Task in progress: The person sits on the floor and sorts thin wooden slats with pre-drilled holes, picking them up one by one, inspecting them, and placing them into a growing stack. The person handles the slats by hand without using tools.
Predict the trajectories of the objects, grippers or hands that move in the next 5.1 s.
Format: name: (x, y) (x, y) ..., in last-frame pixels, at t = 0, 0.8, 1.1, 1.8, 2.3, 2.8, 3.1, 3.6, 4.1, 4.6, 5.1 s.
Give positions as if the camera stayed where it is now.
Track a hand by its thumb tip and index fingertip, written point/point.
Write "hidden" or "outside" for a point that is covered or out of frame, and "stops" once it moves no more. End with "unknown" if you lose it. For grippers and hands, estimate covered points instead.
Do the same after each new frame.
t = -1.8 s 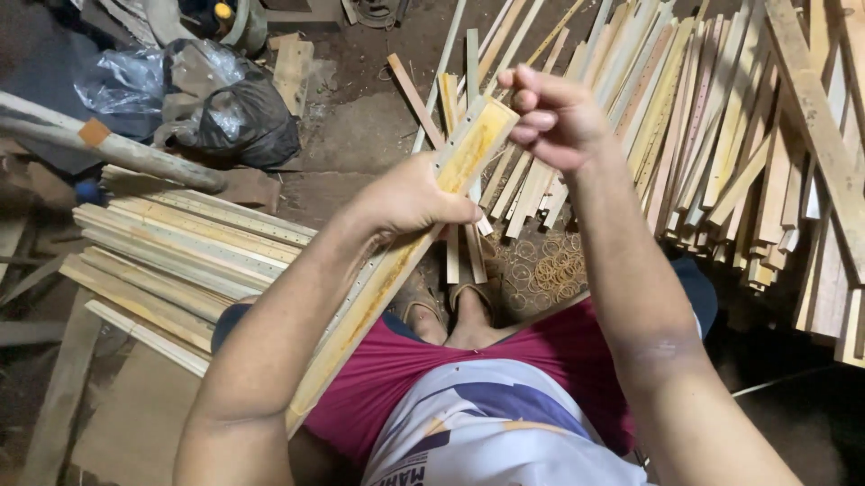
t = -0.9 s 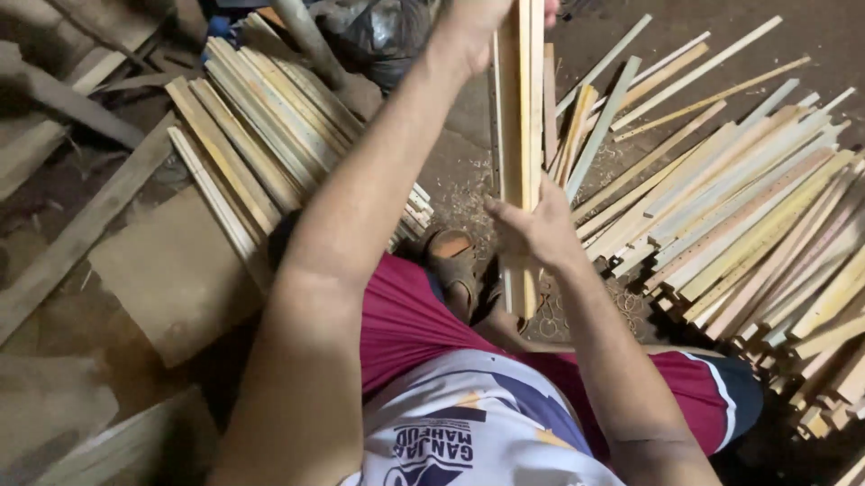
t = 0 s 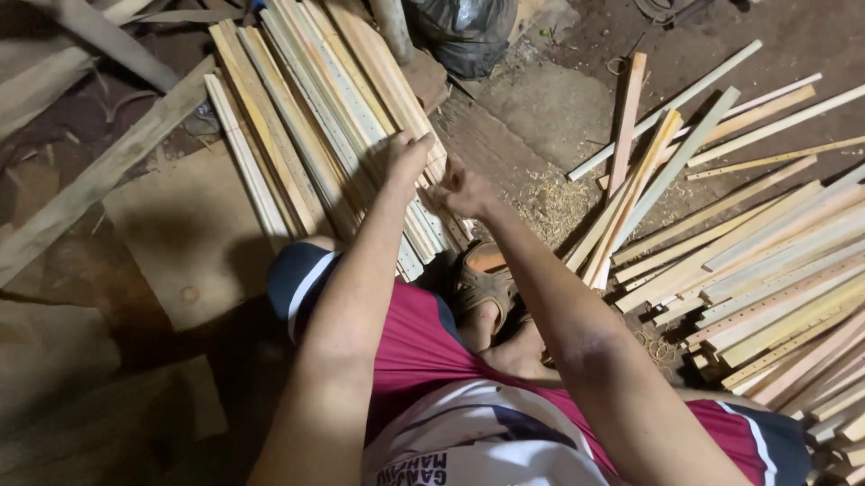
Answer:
bunch of drilled slats with a brown-edged slat: (635, 189) (635, 189) (631, 210) (641, 238) (674, 186) (646, 178) (613, 157) (592, 172) (608, 181) (568, 171) (568, 170)
plain tan wooden slat: hidden (650, 233) (650, 233) (650, 233) (650, 233) (650, 233) (662, 215) (678, 195) (663, 187) (610, 175) hidden
left hand: (434, 136)/(411, 134) (550, 187)/(589, 153) (655, 141)/(637, 151) (625, 242)/(610, 248) (729, 176)/(723, 158) (702, 154)/(691, 143) (656, 132)/(650, 120) (626, 163)/(607, 142) (617, 177)/(608, 171) (594, 151)/(582, 150) (590, 160)/(577, 158)
right hand: (428, 193)/(440, 179) (587, 188)/(581, 183) (592, 242)/(604, 260) (645, 273)/(607, 269) (687, 298)/(676, 302) (651, 296)/(646, 303) (565, 262)/(572, 261) (601, 263)/(617, 257) (591, 228)/(617, 206) (580, 228)/(583, 223) (600, 244)/(604, 247)

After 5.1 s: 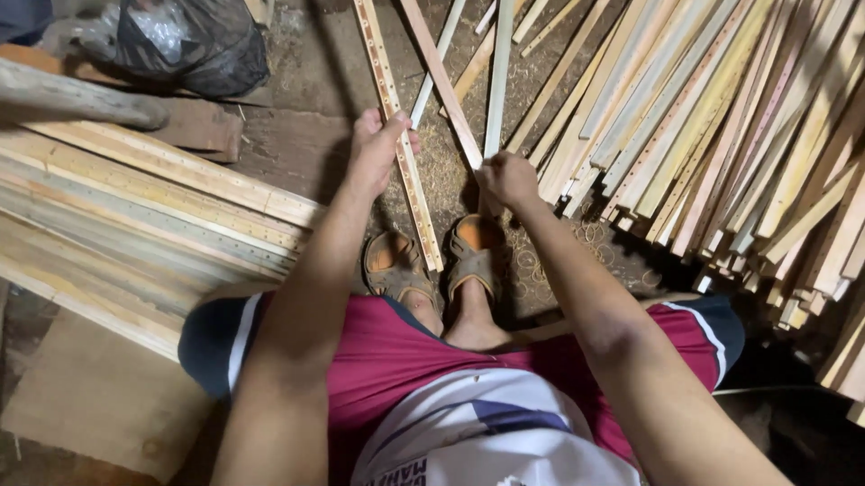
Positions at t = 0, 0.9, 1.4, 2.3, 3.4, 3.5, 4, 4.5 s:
bunch of drilled slats with a brown-edged slat: (396, 128) (416, 98) (440, 101) (431, 103) (436, 126) (435, 125) (459, 132) (469, 106)
light beige wooden slat: hidden (589, 118) (610, 113) (524, 99) stops
pale pink drilled slat: hidden hidden hidden hidden (565, 81) (541, 81) (477, 109) (483, 108)
left hand: (402, 110)/(395, 112) (427, 101)/(416, 97) (451, 99)/(442, 96) (443, 106)/(434, 102) (442, 99)/(439, 98) (444, 101)/(435, 100) (469, 117)/(462, 114) (475, 78)/(476, 63)
right hand: (479, 170)/(487, 169) (528, 175)/(562, 175) (562, 175)/(553, 175) (530, 155)/(537, 154) (541, 160)/(539, 161) (531, 164)/(529, 160) (485, 189)/(489, 174) (478, 197)/(478, 176)

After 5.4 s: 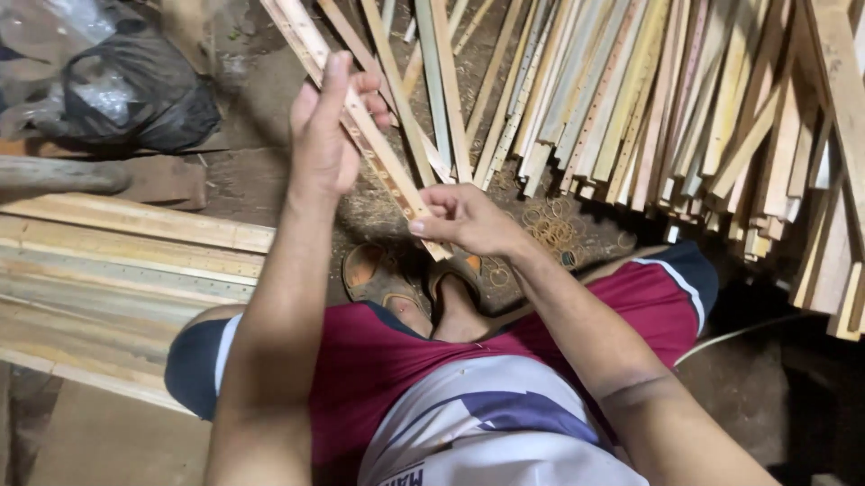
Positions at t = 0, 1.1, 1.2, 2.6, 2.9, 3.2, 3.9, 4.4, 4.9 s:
bunch of drilled slats with a brown-edged slat: (351, 115) (270, 89) (274, 92) (369, 108) (365, 97) (362, 94) (370, 80) (392, 107) (339, 115)
thin tan wooden slat: (493, 74) (495, 70) (501, 73) (461, 100) stops
reddish drilled slat: hidden hidden hidden (599, 104) (599, 104) (599, 104) (618, 83) (435, 64) (355, 102)
left hand: (342, 63)/(354, 62) (273, 72)/(306, 94) (275, 72)/(308, 93) (408, 89)/(393, 98) (400, 92)/(388, 103) (395, 97)/(380, 102) (409, 90)/(391, 95) (423, 94)/(404, 95) (373, 113)/(363, 118)
right hand: (415, 230)/(416, 231) (458, 139)/(467, 153) (473, 138)/(471, 147) (505, 144)/(507, 150) (513, 144)/(516, 148) (528, 140)/(530, 135) (605, 128)/(585, 136) (463, 168)/(452, 157) (390, 237)/(402, 161)

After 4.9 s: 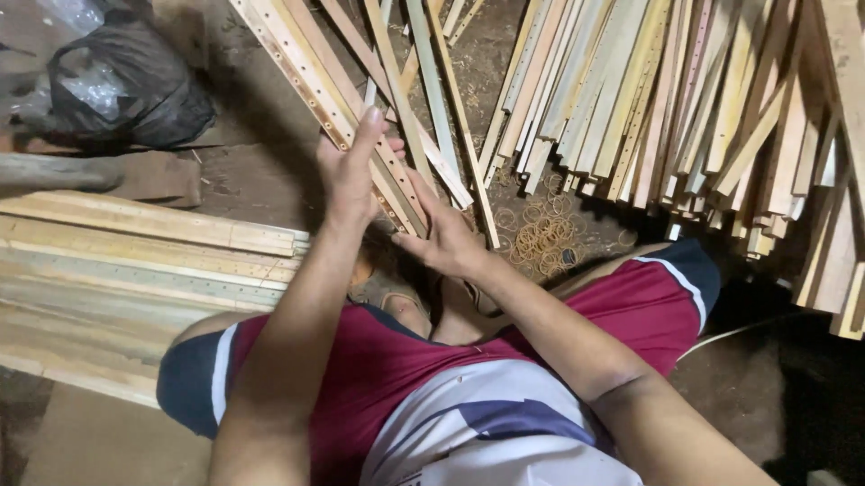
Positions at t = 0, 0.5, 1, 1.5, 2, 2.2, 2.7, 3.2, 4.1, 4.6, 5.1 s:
bunch of drilled slats with a brown-edged slat: (338, 115) (283, 95) (250, 36) (339, 62) (421, 64) (421, 62) (381, 42) (395, 69) (392, 94) (391, 92) (384, 97)
reddish drilled slat: (354, 101) (295, 79) (262, 16) hidden hidden hidden hidden hidden hidden hidden hidden
thin yellow drilled slat: (459, 27) (459, 27) outside outside outside hidden hidden hidden hidden hidden hidden
white drilled slat: hidden hidden hidden hidden hidden hidden hidden hidden (567, 63) (558, 73) (398, 72)
left hand: (374, 113)/(362, 118) (326, 96)/(316, 81) (331, 95)/(329, 80) (371, 64)/(377, 75) (452, 49)/(443, 51) (446, 43)/(439, 39) (421, 64)/(406, 49) (424, 75)/(414, 60) (415, 98)/(404, 81) (421, 97)/(413, 80) (392, 114)/(380, 104)
right hand: (390, 239)/(402, 162) (442, 101)/(441, 124) (463, 28)/(470, 36) (467, 59)/(465, 59) (467, 165)/(468, 150) (508, 154)/(505, 157) (510, 148)/(512, 157) (515, 171)/(516, 172) (530, 152)/(535, 150) (538, 158)/(540, 152) (449, 245)/(458, 224)

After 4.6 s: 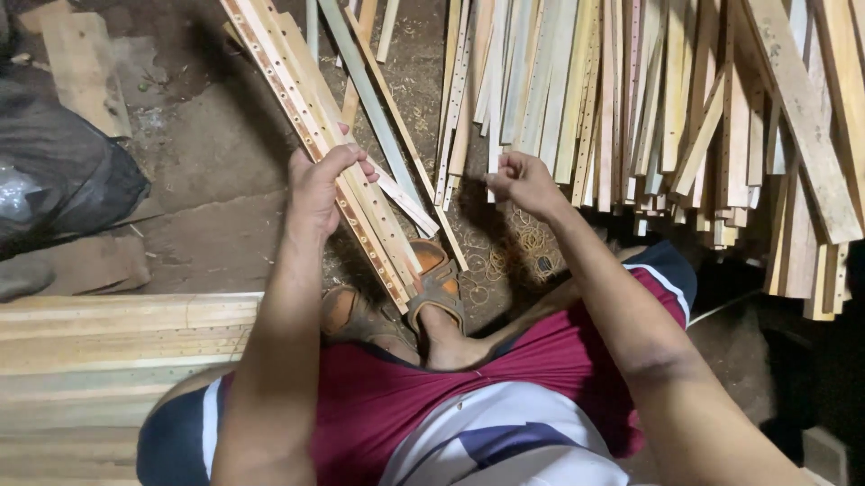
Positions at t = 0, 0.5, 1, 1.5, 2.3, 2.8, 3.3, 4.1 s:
bunch of drilled slats with a brown-edged slat: (324, 149) (318, 155) (257, 164) (176, 207) (194, 213) (289, 231) (380, 203) (385, 235)
white drilled slat: (496, 94) (328, 128) (256, 155) hidden hidden hidden hidden hidden
rubber band: hidden hidden hidden hidden hidden hidden (491, 213) (438, 242)
left hand: (357, 150)/(346, 131) (331, 168)/(318, 157) (311, 179)/(316, 170) (176, 179)/(181, 147) (246, 208)/(228, 197) (310, 181)/(292, 163) (409, 216)/(398, 188) (441, 259)/(428, 178)
right hand: (491, 182)/(493, 174) (414, 295)/(420, 271) (392, 325)/(402, 281) (399, 345)/(378, 275) (369, 332)/(370, 224) (460, 231)/(466, 226) (484, 214)/(488, 219) (439, 229)/(441, 238)

